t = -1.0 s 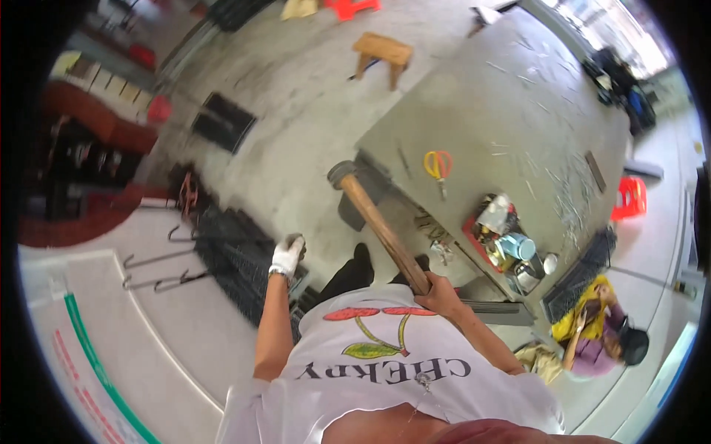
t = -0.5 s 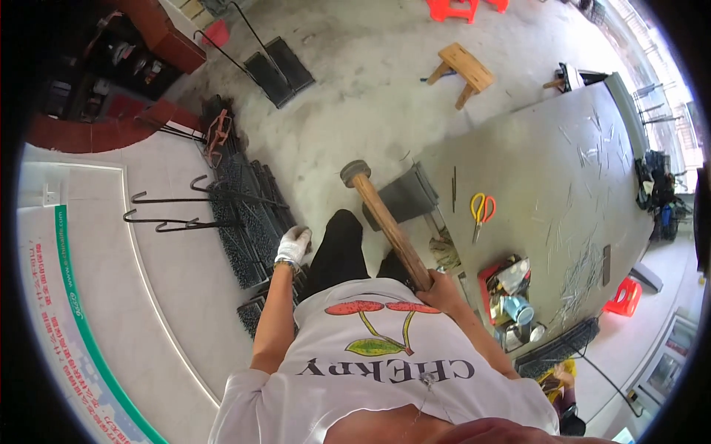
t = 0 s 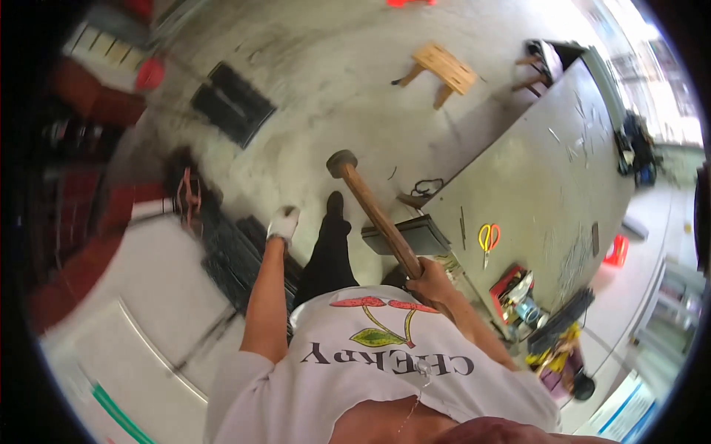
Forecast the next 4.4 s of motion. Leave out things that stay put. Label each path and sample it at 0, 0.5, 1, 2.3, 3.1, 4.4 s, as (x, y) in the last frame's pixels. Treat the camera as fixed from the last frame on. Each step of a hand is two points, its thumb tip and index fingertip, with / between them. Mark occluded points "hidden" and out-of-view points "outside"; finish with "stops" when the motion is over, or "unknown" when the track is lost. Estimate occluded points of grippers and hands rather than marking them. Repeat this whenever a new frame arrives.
long wooden-handled hammer: (388, 231) (413, 203) (436, 148) (431, 151) (452, 147) (533, 99)
left hand: (295, 209)/(294, 209) (260, 165)/(259, 166) (272, 93)/(270, 100) outside outside (639, 63)/(643, 66)
right hand: (410, 282)/(417, 265) (408, 225)/(418, 221) (432, 135)/(428, 139) (449, 191)/(445, 189) (456, 174)/(446, 186) (550, 101)/(545, 105)

